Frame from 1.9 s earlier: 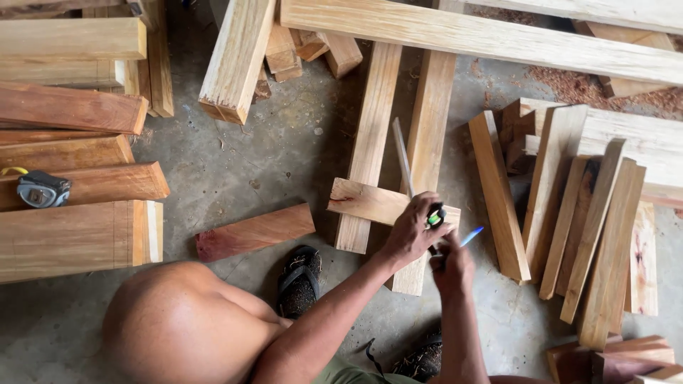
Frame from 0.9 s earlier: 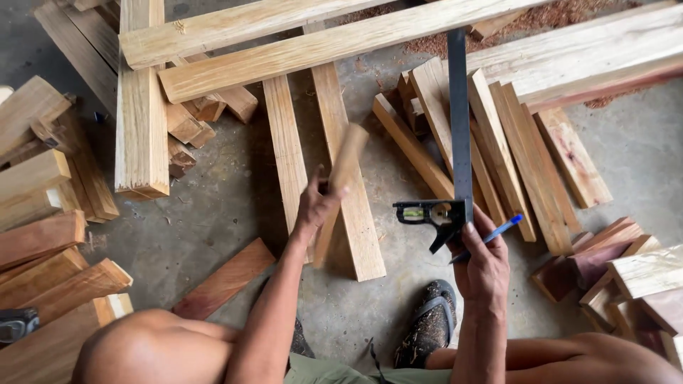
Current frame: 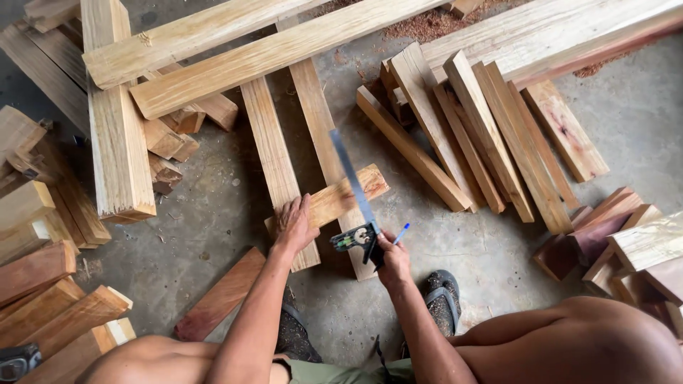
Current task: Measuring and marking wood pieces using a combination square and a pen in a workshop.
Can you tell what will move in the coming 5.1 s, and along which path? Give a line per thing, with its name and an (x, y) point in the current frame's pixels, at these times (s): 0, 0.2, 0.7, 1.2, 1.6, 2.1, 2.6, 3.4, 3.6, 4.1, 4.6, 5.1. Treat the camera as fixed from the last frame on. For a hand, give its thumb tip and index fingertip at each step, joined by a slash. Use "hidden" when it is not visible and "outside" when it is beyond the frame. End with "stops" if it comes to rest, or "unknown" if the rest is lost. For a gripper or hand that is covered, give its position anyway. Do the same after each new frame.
combination square: (366, 213) (346, 218) (342, 209) (343, 205) (343, 205) (343, 204) (342, 201) (341, 198) (341, 199) (341, 198) (347, 203) (329, 222)
blue-capped pen: (399, 237) (381, 234) (375, 229) (376, 228) (376, 226) (384, 218) (374, 217) (358, 194) (360, 197) (360, 194) (402, 197) (402, 204)
left hand: (316, 232)/(305, 194) (327, 234)/(309, 199) (342, 227)/(339, 204) (346, 223)/(344, 203) (346, 222)/(343, 203) (348, 223)/(345, 205) (348, 223)/(346, 205) (347, 220)/(346, 204) (349, 220)/(347, 203) (347, 221)/(348, 204) (348, 191)/(327, 170) (316, 185)/(304, 167)
right hand: (380, 233)/(375, 226) (362, 236)/(360, 230) (358, 230)/(356, 225) (360, 227)/(357, 224) (359, 226)/(356, 223) (373, 207)/(372, 209) (362, 211)/(361, 209) (348, 190)/(349, 186) (349, 194)/(349, 188) (348, 188)/(350, 185) (389, 196)/(389, 198) (387, 207)/(386, 212)

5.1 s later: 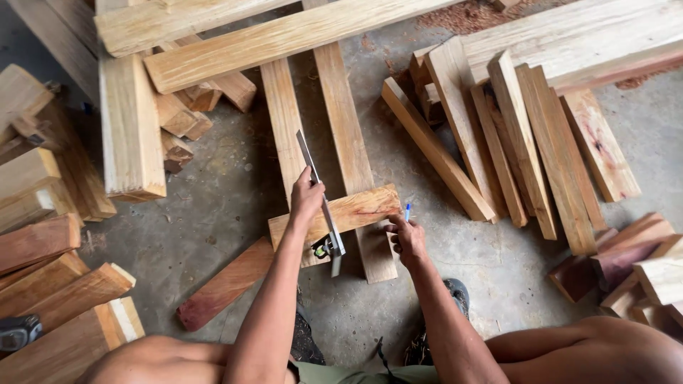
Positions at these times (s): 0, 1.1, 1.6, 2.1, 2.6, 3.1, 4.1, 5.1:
combination square: (331, 226) (293, 225) (294, 223) (294, 223) (293, 221) (294, 220) stops
blue-capped pen: (408, 214) (333, 253) (345, 248) (344, 245) (345, 245) (346, 244) (345, 243) (294, 231)
left hand: (320, 187)/(309, 166) (333, 271)/(321, 229) (331, 257)/(333, 226) (336, 256)/(333, 221) (336, 259)/(334, 221) (336, 257)/(335, 221) (337, 254)/(337, 219) (336, 251)/(338, 218)
right hand: (392, 217)/(390, 221) (333, 265)/(331, 246) (338, 260)/(335, 238) (341, 254)/(337, 237) (341, 255)/(337, 237) (341, 254)/(338, 237) (341, 253)/(339, 236) (286, 221)/(290, 226)

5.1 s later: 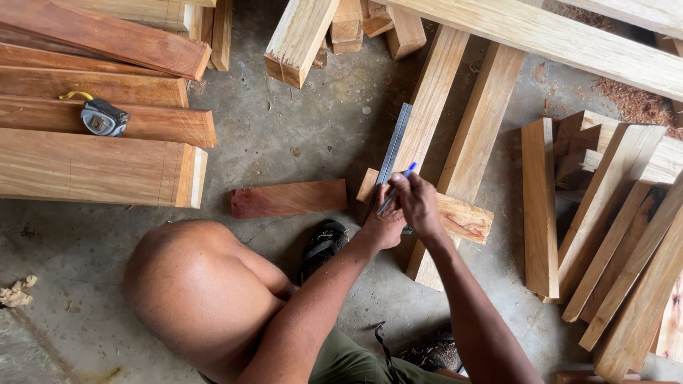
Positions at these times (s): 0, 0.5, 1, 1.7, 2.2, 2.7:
blue-capped pen: (396, 189) (381, 178) (378, 177) (390, 172) (387, 175) (378, 198)
left hand: (398, 227)/(420, 201) (413, 224)/(425, 203) (414, 221)/(425, 201) (417, 216)/(419, 190) (401, 232)/(421, 206) (420, 217)/(425, 195)
right hand: (398, 176)/(393, 182) (372, 187)/(383, 184) (370, 187)/(379, 183) (378, 181)/(384, 176) (384, 173)/(383, 167) (380, 197)/(374, 186)

